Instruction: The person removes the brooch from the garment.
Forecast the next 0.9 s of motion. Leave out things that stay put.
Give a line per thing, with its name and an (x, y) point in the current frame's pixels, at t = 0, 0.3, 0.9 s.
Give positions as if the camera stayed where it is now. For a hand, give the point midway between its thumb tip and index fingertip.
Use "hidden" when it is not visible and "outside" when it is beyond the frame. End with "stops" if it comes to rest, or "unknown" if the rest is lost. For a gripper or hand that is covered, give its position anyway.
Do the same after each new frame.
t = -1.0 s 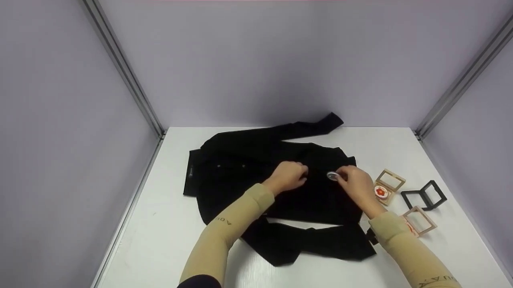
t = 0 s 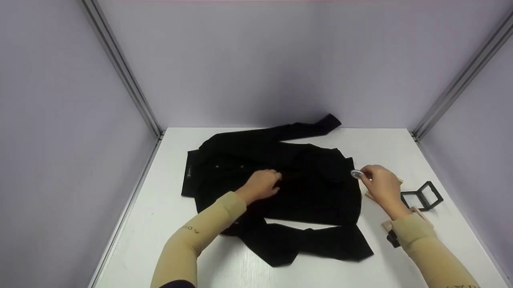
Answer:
round silver-blue brooch: (358, 174) (368, 171) (389, 169)
left hand: (277, 184) (269, 186) (260, 196)
right hand: (360, 174) (372, 171) (393, 171)

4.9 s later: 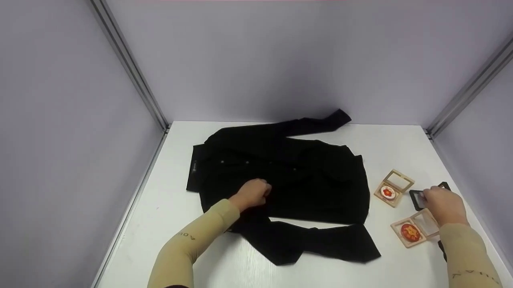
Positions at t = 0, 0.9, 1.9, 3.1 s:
right hand: (425, 201) (422, 204) (424, 204) (424, 189)

